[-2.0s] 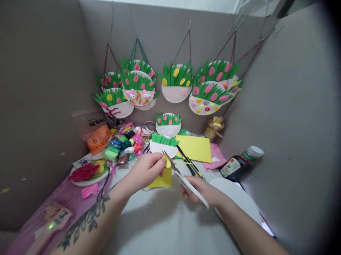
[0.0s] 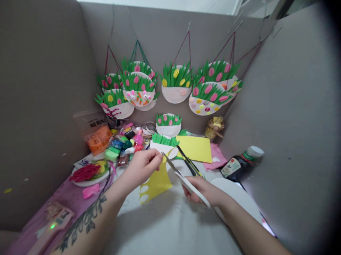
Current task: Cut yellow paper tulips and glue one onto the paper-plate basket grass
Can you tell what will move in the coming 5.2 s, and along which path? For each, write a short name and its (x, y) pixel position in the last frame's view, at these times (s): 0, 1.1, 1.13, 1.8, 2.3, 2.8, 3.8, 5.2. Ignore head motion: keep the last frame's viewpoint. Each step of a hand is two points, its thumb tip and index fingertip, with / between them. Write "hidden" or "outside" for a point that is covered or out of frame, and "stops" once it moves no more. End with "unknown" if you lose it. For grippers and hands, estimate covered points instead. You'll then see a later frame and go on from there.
white-handled scissors: (184, 179) (185, 175) (185, 175) (186, 173) (191, 170) (204, 160) (185, 177) (187, 178)
yellow paper sheet with oval holes: (157, 181) (154, 180) (154, 180) (158, 180) (164, 183) (133, 128) (125, 135) (125, 135)
small yellow paper ovals: hidden (130, 187) (130, 187) (131, 188) (131, 188) (131, 188) (132, 188) (151, 182)
left hand: (162, 157)/(158, 168) (129, 181)/(131, 179) (128, 181)/(130, 179) (140, 169)/(137, 174) (152, 168)/(149, 170) (132, 130)/(131, 132) (129, 190)/(133, 185) (149, 185)/(151, 180)
right hand: (191, 201)/(188, 195) (187, 194)/(188, 191) (187, 194)/(188, 191) (191, 192)/(188, 188) (190, 187)/(190, 183) (207, 176)/(197, 174) (186, 185)/(193, 185) (156, 182)/(153, 181)

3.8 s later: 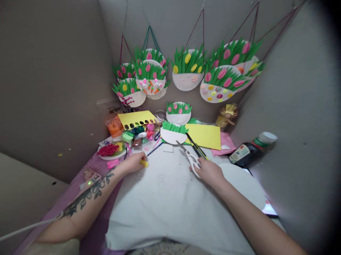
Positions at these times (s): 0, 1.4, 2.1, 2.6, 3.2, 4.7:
small yellow paper ovals: (144, 163) (160, 159) stops
left hand: (142, 165)/(145, 162) (158, 163)/(160, 159) (157, 159)/(159, 160) (154, 161)/(156, 162) (157, 163)/(159, 163) (158, 163)/(160, 164)
right hand: (192, 165)/(198, 166) (165, 161)/(162, 160) (163, 161)/(160, 160) (163, 161)/(159, 159) (164, 162)/(161, 159) (169, 156)/(167, 158)

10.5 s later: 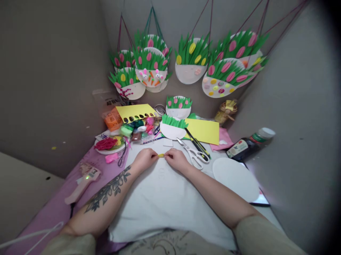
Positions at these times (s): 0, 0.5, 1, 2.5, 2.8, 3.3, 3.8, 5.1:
small yellow paper ovals: (161, 156) (161, 156) (160, 156) (162, 153) (161, 152) (160, 153) (161, 153) (160, 149)
left hand: (157, 157)/(159, 158) (158, 155)/(158, 158) (158, 157)/(159, 158) (162, 152)/(164, 150) (162, 151)/(160, 155) (161, 152)/(160, 151) (161, 152)/(162, 150) (165, 150)/(161, 151)
right hand: (166, 156)/(164, 157) (163, 156)/(162, 157) (163, 155)/(163, 157) (163, 153)/(165, 156) (164, 152)/(165, 155) (161, 153)/(164, 156) (163, 155)/(164, 157) (195, 159)/(198, 158)

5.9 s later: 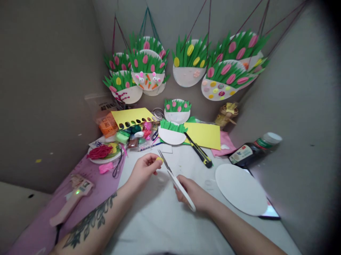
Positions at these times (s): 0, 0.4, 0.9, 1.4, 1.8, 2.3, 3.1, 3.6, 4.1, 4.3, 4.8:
left hand: (162, 160)/(161, 162) (162, 161)/(160, 164) (162, 161)/(159, 164) (161, 161)/(159, 165) (161, 161)/(158, 164) (159, 161)/(157, 164) (157, 159)/(155, 159) (156, 157)/(154, 158) (158, 160)/(157, 166) stops
right hand: (180, 199)/(177, 191) (180, 199)/(177, 191) (180, 199)/(177, 192) (181, 200)/(179, 193) (184, 199)/(181, 193) (186, 200)/(183, 193) stops

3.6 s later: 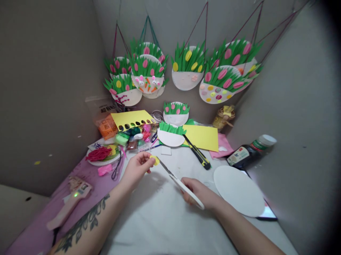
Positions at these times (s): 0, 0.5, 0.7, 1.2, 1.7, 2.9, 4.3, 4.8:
white-handled scissors: (180, 183) (178, 184) (179, 184) (179, 184) (178, 184) (178, 186) (189, 164) (189, 165)
left hand: (156, 158)/(153, 160) (158, 161)/(156, 168) (157, 162)/(156, 168) (156, 161)/(156, 167) (156, 162)/(156, 168) (155, 162)/(152, 171) (156, 163)/(153, 169) (154, 160)/(152, 161)
right hand: (187, 200)/(185, 194) (186, 202)/(183, 195) (186, 202)/(183, 195) (187, 202)/(183, 195) (187, 202)/(183, 196) (187, 204)/(183, 197) (193, 172)/(197, 170) (188, 175)/(188, 170)

